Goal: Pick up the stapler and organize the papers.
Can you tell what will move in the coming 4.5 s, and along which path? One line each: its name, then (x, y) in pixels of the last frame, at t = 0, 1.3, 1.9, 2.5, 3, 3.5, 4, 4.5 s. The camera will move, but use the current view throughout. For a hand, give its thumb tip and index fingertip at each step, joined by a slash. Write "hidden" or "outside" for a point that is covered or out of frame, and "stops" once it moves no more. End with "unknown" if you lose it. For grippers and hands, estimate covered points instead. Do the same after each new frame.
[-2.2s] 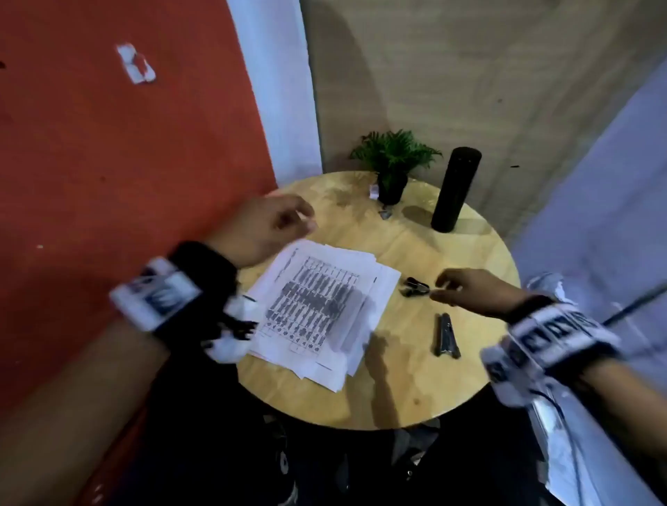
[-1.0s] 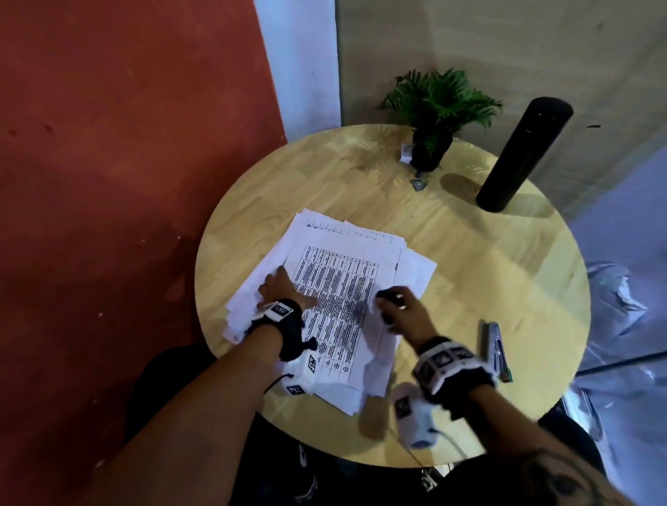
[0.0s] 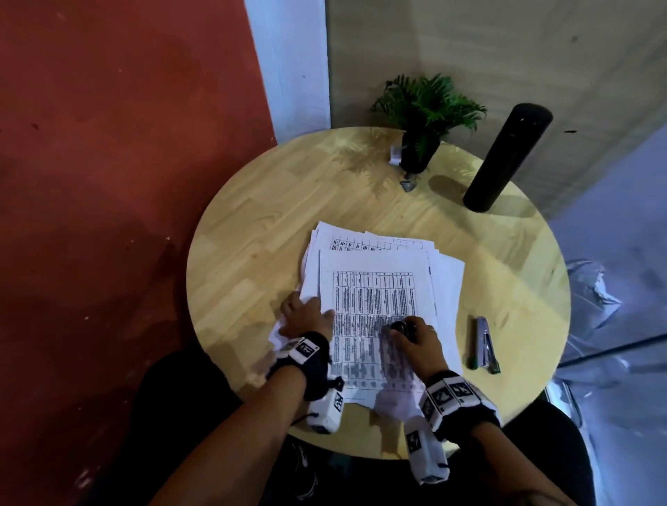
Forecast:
small black staple remover: (403, 329) (523, 131) outside hidden outside hidden outside (636, 78)
set of printed sheets: (375, 326) (415, 212) hidden hidden hidden hidden hidden hidden
loose stack of printed papers: (380, 318) (417, 470) stops
left hand: (332, 310)/(322, 311) (314, 201)/(289, 155) outside outside unknown
right hand: (391, 332)/(400, 324) (496, 187)/(485, 126) outside/(657, 16) unknown

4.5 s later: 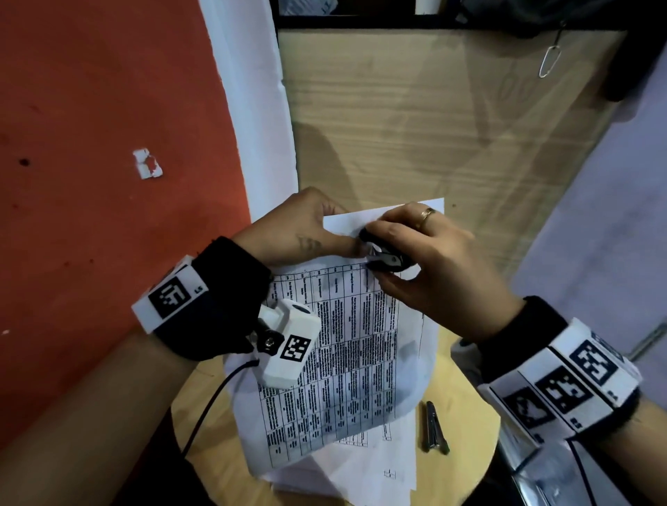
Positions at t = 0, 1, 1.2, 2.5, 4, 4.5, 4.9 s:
small black staple remover: (386, 252) (390, 242) (394, 238) (380, 256) (365, 244) (362, 241) (370, 242)
set of printed sheets: (336, 342) (344, 316) (349, 315) (306, 302) (349, 350) (353, 356) (324, 344)
left hand: (371, 251)/(358, 253) (364, 244)/(375, 228) (362, 240)/(370, 229) (325, 253)/(329, 245) (359, 239)/(343, 243) (351, 243)/(354, 238) (350, 244)/(353, 236)
right hand: (380, 262)/(368, 234) (370, 252)/(371, 229) (370, 251)/(372, 222) (359, 272)/(367, 245) (361, 249)/(348, 227) (356, 247)/(352, 229) (354, 242)/(349, 226)

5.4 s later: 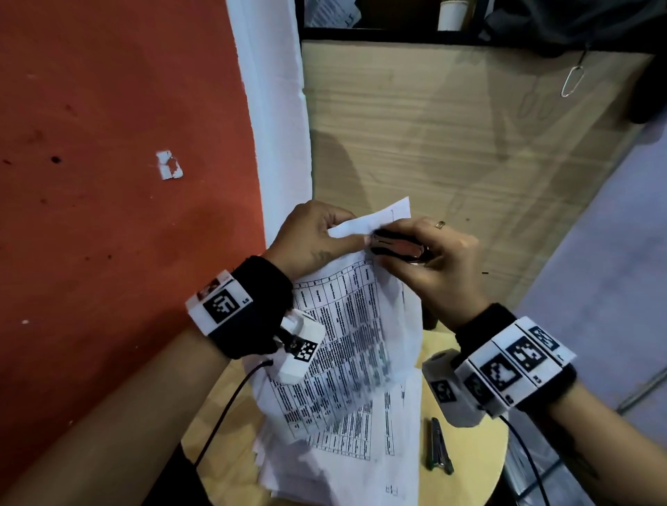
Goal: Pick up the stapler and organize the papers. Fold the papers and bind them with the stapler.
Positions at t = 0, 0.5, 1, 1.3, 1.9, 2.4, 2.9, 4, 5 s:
small black staple remover: (400, 246) (395, 285) (376, 291) (402, 277) (400, 255) (371, 380) (342, 432) stops
set of printed sheets: (339, 334) (309, 331) (327, 327) (344, 300) (319, 296) (231, 361) (231, 380) (227, 395) (227, 395)
set of printed sheets: (349, 447) (349, 447) (349, 447) (349, 447) (349, 447) (349, 447) (349, 447) (349, 447) (355, 332)
left hand: (375, 236)/(363, 242) (346, 240)/(330, 246) (361, 259)/(322, 257) (286, 246)/(264, 246) (295, 305)/(291, 285) (212, 331)/(186, 332) (211, 366)/(198, 361) (314, 376)/(293, 372) (310, 354)/(304, 349)
right hand: (378, 253)/(383, 230) (375, 292)/(387, 275) (361, 310)/(358, 279) (386, 295)/(389, 263) (410, 273)/(393, 247) (365, 379)/(367, 376) (332, 434)/(339, 430) stops

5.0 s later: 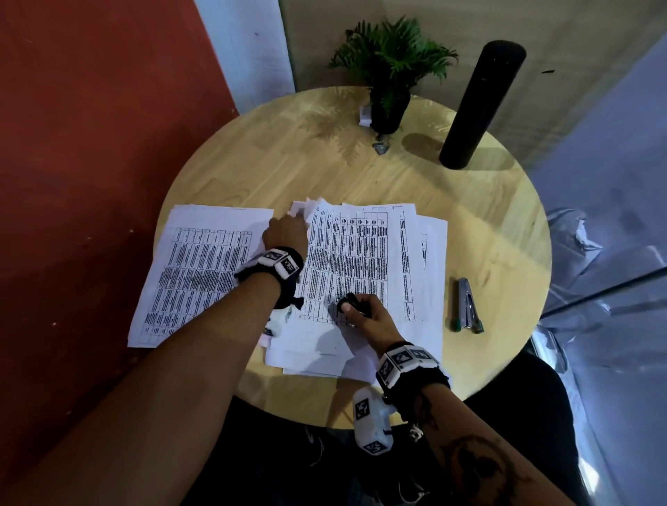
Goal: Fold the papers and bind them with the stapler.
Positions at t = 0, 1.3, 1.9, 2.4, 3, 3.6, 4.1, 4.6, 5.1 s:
small black staple remover: (354, 306) (466, 128) (552, 38) hidden hidden hidden outside outside hidden
set of printed sheets: (349, 273) (367, 182) (366, 137) (363, 177) (360, 209) (376, 268) (369, 260) (355, 265) (385, 220)
left hand: (303, 222)/(296, 215) (307, 181)/(302, 164) (401, 4)/outside unknown
right hand: (344, 305)/(351, 302) (443, 151)/(443, 108) (501, 108)/(466, 21) outside unknown

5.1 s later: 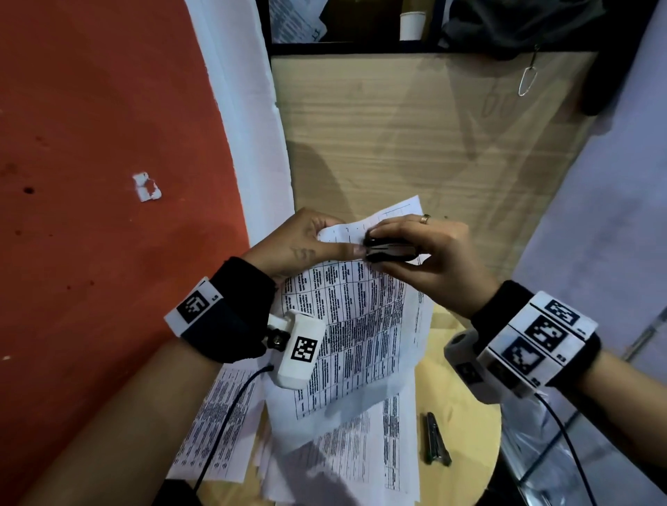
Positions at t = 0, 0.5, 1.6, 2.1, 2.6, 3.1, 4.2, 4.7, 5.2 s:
small black staple remover: (391, 250) (399, 253) (385, 283) (375, 265) (365, 263) (362, 269) (397, 248) (392, 250) (375, 250)
set of printed sheets: (349, 329) (344, 312) (321, 309) (319, 332) (315, 338) (312, 349) (333, 335) (331, 335) (335, 348)
left hand: (368, 254)/(365, 254) (349, 243)/(342, 247) (344, 256)/(335, 259) (360, 257)/(350, 254) (361, 256)/(342, 258) (352, 270)/(340, 267) (355, 249)/(357, 251) (354, 246)/(350, 252) (355, 242)/(336, 257)
right hand: (372, 259)/(371, 234) (376, 263)/(379, 240) (373, 304)/(371, 272) (365, 276)/(365, 244) (360, 266)/(351, 242) (356, 268)/(347, 254) (369, 258)/(380, 221) (358, 252)/(379, 243) (349, 250)/(360, 241)

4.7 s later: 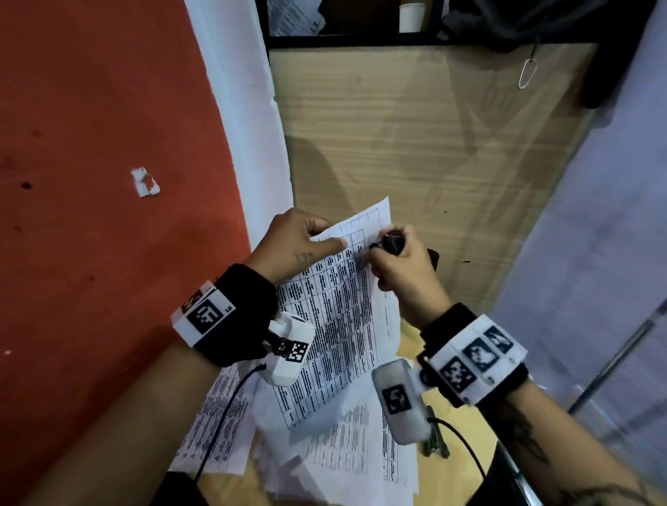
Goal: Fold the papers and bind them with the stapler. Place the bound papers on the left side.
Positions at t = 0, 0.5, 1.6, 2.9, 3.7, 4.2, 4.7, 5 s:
small black staple remover: (390, 243) (372, 243) (390, 234) (386, 256) (361, 411) (351, 430) stops
set of printed sheets: (328, 329) (331, 342) (333, 322) (303, 298) (225, 391) (227, 402) (209, 399) (209, 399)
left hand: (352, 240)/(347, 246) (352, 235)/(334, 251) (358, 246)/(357, 245) (287, 254)/(250, 256) (197, 384)/(185, 382) (234, 365)/(216, 355) (314, 384)/(287, 366) (312, 371)/(292, 359)
right hand: (356, 246)/(376, 236) (346, 243)/(357, 234) (354, 246)/(369, 234) (355, 263)/(373, 252) (344, 423)/(355, 420) (335, 439)/(350, 429) stops

